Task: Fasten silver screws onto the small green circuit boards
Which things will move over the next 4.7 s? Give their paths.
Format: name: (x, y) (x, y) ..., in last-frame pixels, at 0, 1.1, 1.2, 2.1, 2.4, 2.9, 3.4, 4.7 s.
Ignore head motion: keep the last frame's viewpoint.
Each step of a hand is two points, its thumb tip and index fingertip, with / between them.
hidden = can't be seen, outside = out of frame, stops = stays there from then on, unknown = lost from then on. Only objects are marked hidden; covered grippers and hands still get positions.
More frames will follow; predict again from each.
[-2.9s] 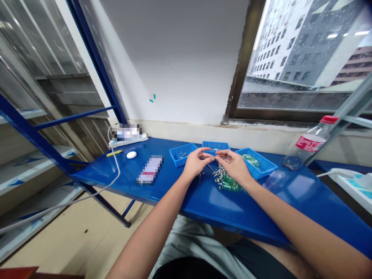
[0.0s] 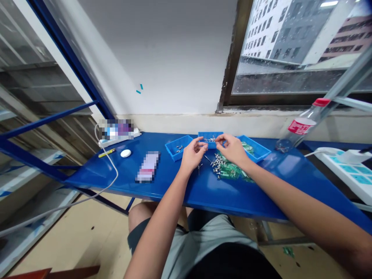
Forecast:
left hand: (208, 147)/(204, 137) (206, 147)/(207, 141) (206, 147)/(207, 142) (208, 149)/(210, 146) (214, 150)/(215, 148) (214, 152)/(211, 151) (212, 154)/(211, 149) (215, 151)/(214, 153)
right hand: (218, 144)/(216, 142) (215, 160)/(211, 162) (215, 160)/(211, 161) (217, 153)/(212, 152) stops

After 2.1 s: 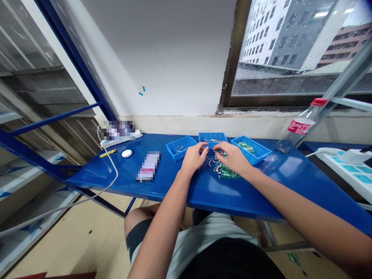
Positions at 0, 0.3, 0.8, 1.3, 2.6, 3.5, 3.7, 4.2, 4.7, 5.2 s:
small silver screw: (212, 150) (213, 148) (213, 150) (213, 150) (215, 151) (213, 146) (202, 140) hidden hidden hidden
left hand: (208, 149)/(210, 146) (214, 149)/(215, 148) (215, 152)/(211, 151) (212, 153)/(211, 149) (215, 151)/(215, 153) (209, 152)/(211, 146) (209, 152)/(210, 153) (197, 143)/(200, 143) (197, 141)/(193, 134) (204, 144)/(205, 141)
right hand: (218, 153)/(213, 152) (218, 150)/(216, 148) (215, 153)/(214, 149) (215, 154)/(214, 148) (217, 153)/(214, 151) (214, 149)/(214, 146) (205, 142)/(203, 141) (202, 150)/(201, 150) unknown

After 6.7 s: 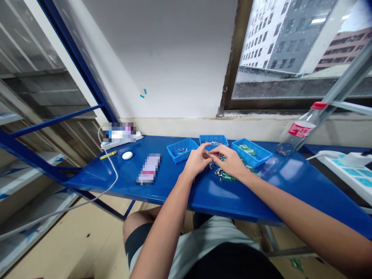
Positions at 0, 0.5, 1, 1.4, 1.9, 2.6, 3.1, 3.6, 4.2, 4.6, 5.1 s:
small silver screw: (208, 154) (212, 153) (212, 152) (212, 150) (212, 154) (220, 144) (217, 144) hidden hidden hidden hidden
left hand: (211, 159)/(213, 145) (212, 151)/(214, 149) (213, 153)/(209, 150) (210, 153)/(213, 149) (212, 153)/(210, 145) (207, 151)/(209, 149) (207, 153)/(210, 152) (205, 151)/(208, 151) stops
right hand: (211, 156)/(209, 154) (215, 153)/(215, 153) (214, 153)/(213, 152) (215, 152)/(213, 150) (213, 156)/(212, 155) (220, 143)/(219, 147) (217, 143)/(219, 150) (208, 166)/(205, 167) (212, 164)/(208, 164) (212, 164)/(208, 166) (214, 158)/(208, 155)

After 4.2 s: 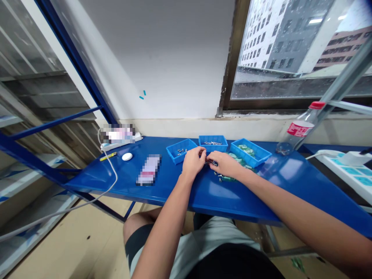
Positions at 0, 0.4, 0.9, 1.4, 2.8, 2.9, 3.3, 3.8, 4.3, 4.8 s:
left hand: (205, 153)/(208, 152) (205, 153)/(208, 152) (205, 151)/(206, 151) (209, 152)/(212, 151) (211, 152)/(209, 145) (210, 151)/(210, 145) (212, 150)/(211, 148) (212, 150)/(213, 149) (213, 156)/(209, 142) (210, 149)/(205, 139)
right hand: (211, 164)/(207, 164) (211, 164)/(207, 166) (213, 159)/(207, 156) (215, 154)/(211, 149) (216, 153)/(214, 154) (215, 153)/(214, 154) (215, 154)/(213, 155) (215, 152)/(214, 154) (214, 153)/(211, 149) (214, 153)/(213, 155)

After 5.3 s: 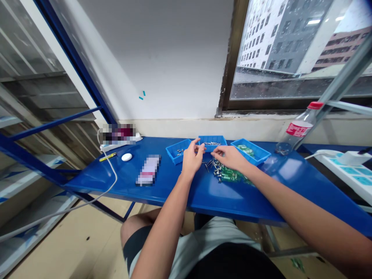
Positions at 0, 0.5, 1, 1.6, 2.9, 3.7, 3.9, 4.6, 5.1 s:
left hand: (205, 145)/(202, 139) (207, 148)/(206, 141) (211, 152)/(214, 148) (212, 154)/(211, 146) (210, 155)/(212, 152) (211, 157)/(212, 155) (212, 156)/(212, 154) (213, 154)/(213, 155) (210, 156)/(210, 148)
right hand: (212, 154)/(214, 156) (215, 161)/(210, 163) (217, 152)/(212, 149) (215, 155)/(211, 151) stops

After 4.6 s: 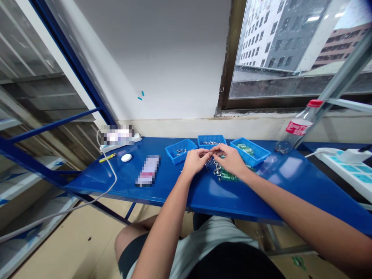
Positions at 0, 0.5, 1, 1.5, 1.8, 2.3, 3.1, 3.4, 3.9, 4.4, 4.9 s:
small silver screw: (212, 153) (211, 153) (218, 144) (193, 139) hidden hidden hidden hidden hidden hidden hidden
small silver screw: hidden hidden hidden hidden (208, 159) (212, 153) (213, 151) (213, 149) (211, 153) (213, 148) (211, 152)
left hand: (213, 154)/(213, 154) (209, 155)/(210, 148) (211, 160)/(212, 157) (209, 162)/(212, 159) (206, 161)/(210, 159) (211, 156)/(212, 151) (212, 156)/(211, 145) (212, 151)/(213, 147) (210, 156)/(210, 143) (211, 151)/(213, 147) (212, 154)/(207, 150)
right hand: (214, 155)/(211, 153) (212, 155)/(212, 152) (219, 146)/(219, 142) (198, 140)/(195, 140) (200, 142)/(198, 142) (216, 154)/(213, 153) (217, 158)/(213, 150) (218, 155)/(214, 150) (214, 155)/(211, 152) (216, 151)/(216, 147) (214, 153)/(212, 150)

